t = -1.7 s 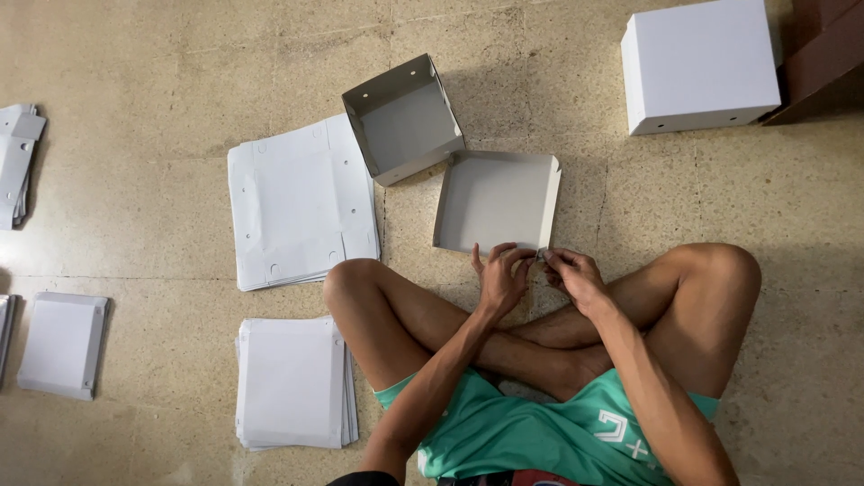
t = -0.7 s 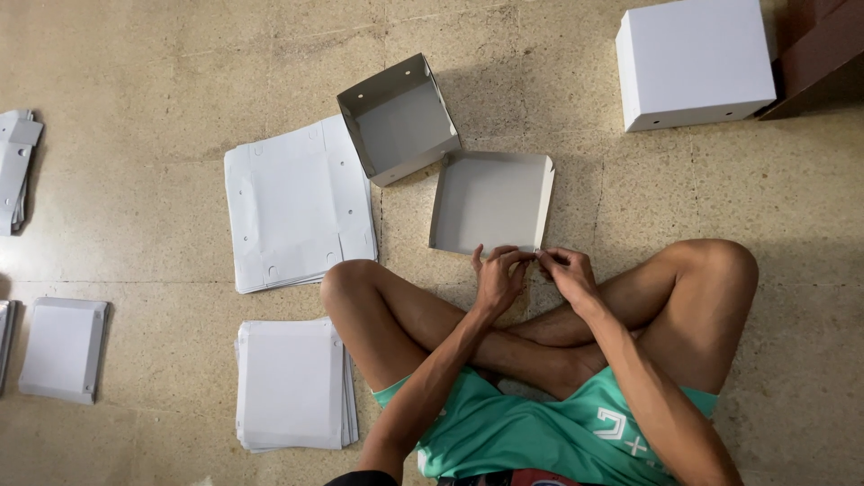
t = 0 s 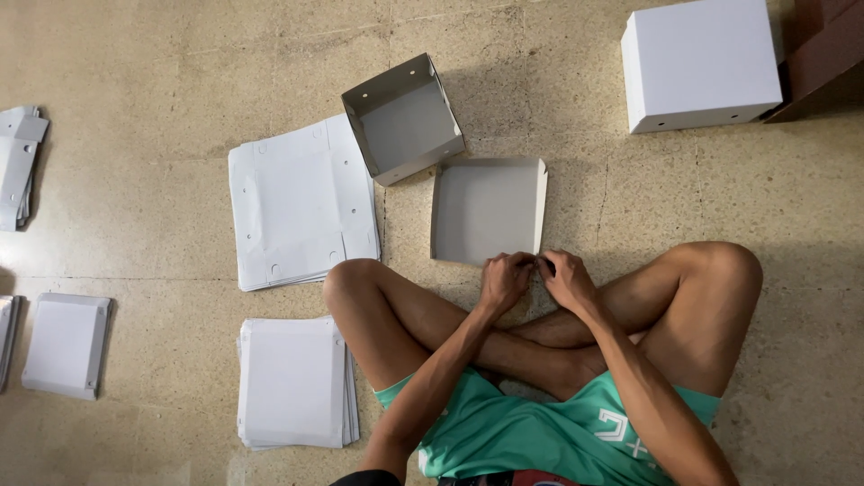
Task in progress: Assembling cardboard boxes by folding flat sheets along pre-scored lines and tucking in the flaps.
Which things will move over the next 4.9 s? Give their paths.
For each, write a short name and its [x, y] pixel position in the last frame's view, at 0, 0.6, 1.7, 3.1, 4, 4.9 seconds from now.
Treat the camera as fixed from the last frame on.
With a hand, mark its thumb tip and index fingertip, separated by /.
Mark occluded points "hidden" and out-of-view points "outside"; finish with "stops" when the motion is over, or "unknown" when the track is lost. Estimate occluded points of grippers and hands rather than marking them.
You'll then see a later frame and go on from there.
shallow white cardboard box lid: [487, 211] [479, 227] [478, 228] [482, 247] [474, 249] [472, 250]
left hand: [529, 266]/[532, 262] [530, 268]/[534, 261] [522, 257]/[526, 257] [527, 202]/[527, 210] [537, 235]/[542, 231] [536, 235]/[539, 235]
right hand: [541, 258]/[541, 264] [542, 264]/[547, 277] [528, 270]/[548, 278] [532, 288]/[547, 304] [554, 238]/[548, 241] [548, 237]/[543, 242]

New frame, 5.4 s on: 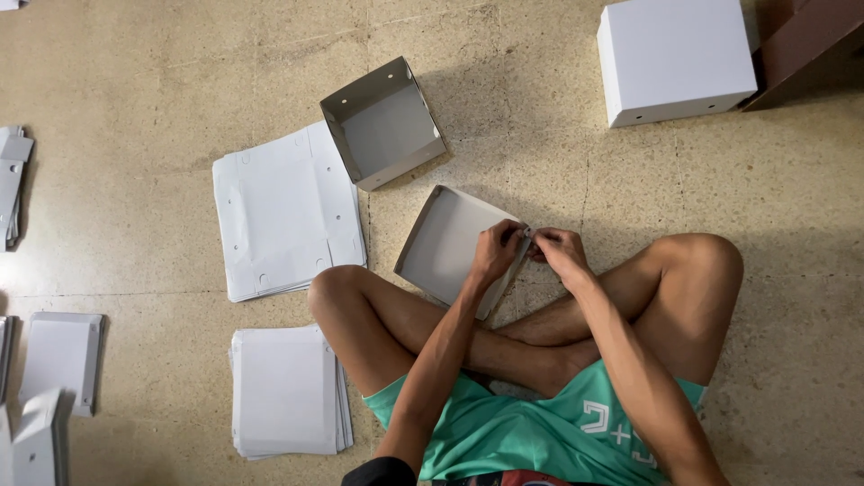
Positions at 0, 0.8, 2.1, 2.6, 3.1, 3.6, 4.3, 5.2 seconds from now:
shallow white cardboard box lid: [458, 250] [461, 250] [495, 252] [503, 238] [508, 244] [507, 245] [507, 244] [500, 240]
left hand: [519, 235]/[523, 232] [524, 239]/[529, 233] [491, 216]/[494, 202] [446, 200]/[448, 176] [450, 200]/[461, 196] [451, 201]/[464, 197] [452, 203]/[463, 199] [436, 208]/[438, 200]
right hand: [533, 234]/[529, 239] [533, 235]/[529, 241] [544, 206]/[546, 210] [543, 189]/[550, 184] [551, 192]/[538, 189] [551, 193]/[539, 192] [551, 198]/[539, 195] [550, 181]/[534, 183]

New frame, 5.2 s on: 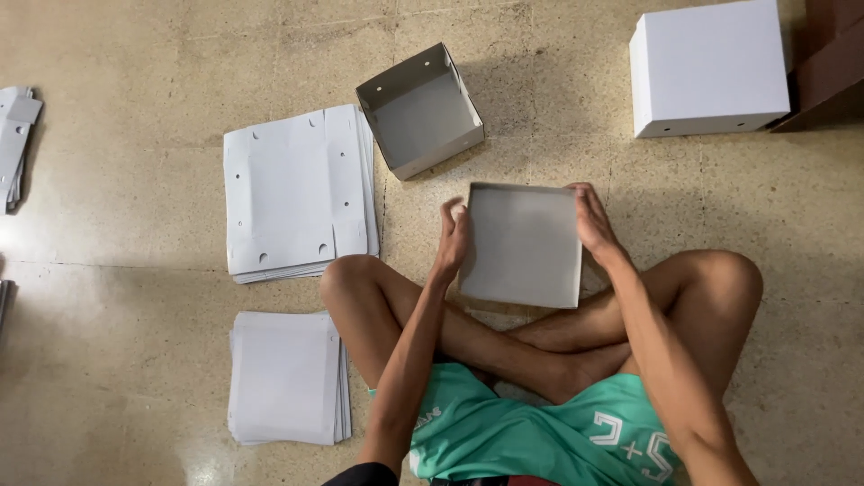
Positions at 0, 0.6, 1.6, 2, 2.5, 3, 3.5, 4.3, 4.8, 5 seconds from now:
shallow white cardboard box lid: [522, 244] [518, 257] [517, 259] [516, 260] [516, 261] [513, 248] [512, 249] [506, 254] [510, 247] [513, 248]
left hand: [461, 207]/[463, 199] [458, 209]/[472, 210] [461, 216]/[464, 214] [462, 217]/[466, 215] [459, 217]/[466, 216] [442, 241]/[444, 238] [468, 231]/[441, 222] [452, 217]/[449, 226] [457, 205]/[460, 179] [462, 200]/[472, 192]
right hand: [579, 188]/[562, 189] [563, 195]/[547, 201] [552, 204]/[547, 202] [552, 203]/[549, 205] [551, 203]/[549, 205] [566, 220]/[583, 200] [558, 204]/[557, 190] [549, 204]/[554, 213] [557, 196]/[547, 185] [562, 195]/[549, 192]

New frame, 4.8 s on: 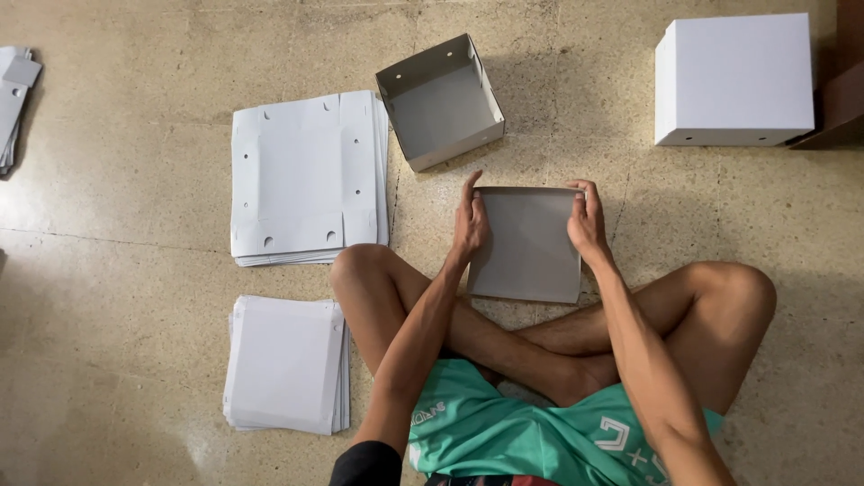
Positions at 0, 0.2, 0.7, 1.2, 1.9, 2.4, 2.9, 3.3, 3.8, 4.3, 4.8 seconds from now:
shallow white cardboard box lid: [527, 244] [528, 246] [527, 248] [524, 219] [529, 249] [528, 251] [529, 249] [538, 216] [606, 225] [654, 242] [657, 270]
deep cardboard box base with holes: [440, 104] [440, 104] [440, 104] [440, 104] [440, 104] [440, 104] [440, 104] [440, 104] [440, 104] [440, 104] [508, 175]
left hand: [476, 198]/[481, 171] [480, 193]/[490, 186] [479, 197]/[487, 190] [449, 212]/[452, 209] [470, 196]/[487, 192] [472, 196]/[487, 198] [472, 192]/[476, 190] [465, 198]/[483, 197] [517, 210]/[545, 217] [496, 148]/[484, 115] [525, 232]/[541, 227]
right hand: [579, 195]/[568, 184] [583, 195]/[569, 191] [579, 197]/[570, 194] [607, 195]/[602, 181] [581, 185]/[562, 186] [581, 193]/[561, 195] [586, 188]/[567, 187] [609, 176]/[578, 177] [563, 264]/[540, 274] [626, 270]/[583, 252] [642, 311]/[609, 287]

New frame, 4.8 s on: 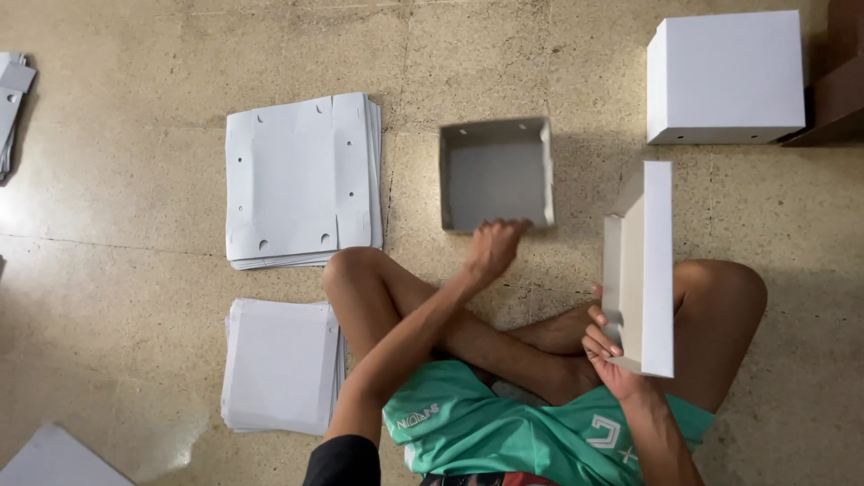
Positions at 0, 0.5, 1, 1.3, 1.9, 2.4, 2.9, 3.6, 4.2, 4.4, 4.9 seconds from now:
shallow white cardboard box lid: [640, 267] [637, 281] [597, 244] [544, 220] [513, 195] [511, 199] [514, 205] [520, 201] [521, 206] [521, 208] [503, 211]
deep cardboard box base with holes: [495, 175] [516, 215] [510, 212] [510, 212] [510, 212] [510, 212] [511, 216] [516, 213] [517, 217] [517, 219] hidden
left hand: [514, 232]/[529, 226] [538, 269]/[540, 251] [497, 250]/[518, 248] [488, 236]/[489, 235] [463, 211]/[455, 209] [464, 237]/[454, 243] [465, 247]/[455, 249] [480, 244]/[463, 243] [493, 248]/[461, 241] [488, 240]/[457, 236] [462, 228]/[434, 220]
right hand: [626, 307]/[594, 284] [634, 328]/[606, 301] [641, 285]/[620, 276] [601, 237]/[598, 240] [558, 215]/[567, 206] [572, 236]/[572, 238] [572, 243]/[572, 252] [581, 248]/[582, 243] [576, 246]/[574, 248] [574, 248]/[573, 252] [553, 263]/[547, 262]

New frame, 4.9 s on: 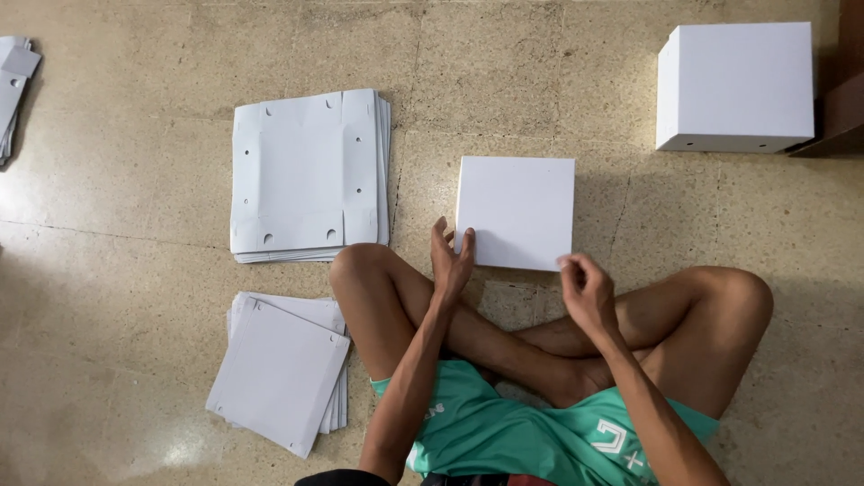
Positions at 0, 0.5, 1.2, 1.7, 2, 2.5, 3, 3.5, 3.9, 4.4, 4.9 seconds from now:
shallow white cardboard box lid: [514, 213] [514, 214] [517, 212] [521, 217] [547, 226] [636, 196] [721, 116] [740, 62] [750, 62] [761, 58] [751, 59]
deep cardboard box base with holes: hidden hidden hidden hidden [546, 239] [635, 211] [716, 137] [731, 87] [741, 85] [747, 82] [735, 83]
left hand: [472, 229]/[443, 220] [464, 231]/[453, 212] [473, 199]/[458, 172] [479, 228]/[469, 224] [508, 242]/[485, 222] [591, 214]/[563, 192] [676, 136]/[641, 125] [697, 87]/[662, 86] [710, 78]/[678, 79] [718, 74]/[681, 75] [442, 212]/[437, 186]
right hand: [563, 267]/[557, 266] [563, 249]/[567, 252] [572, 191]/[586, 191] [570, 259]/[584, 262] [618, 269]/[616, 267] [721, 254]/[702, 253] [828, 165]/[790, 182] [848, 94]/[814, 117] [854, 97]/[817, 120] [858, 109]/[813, 132] [688, 249]/[694, 248]

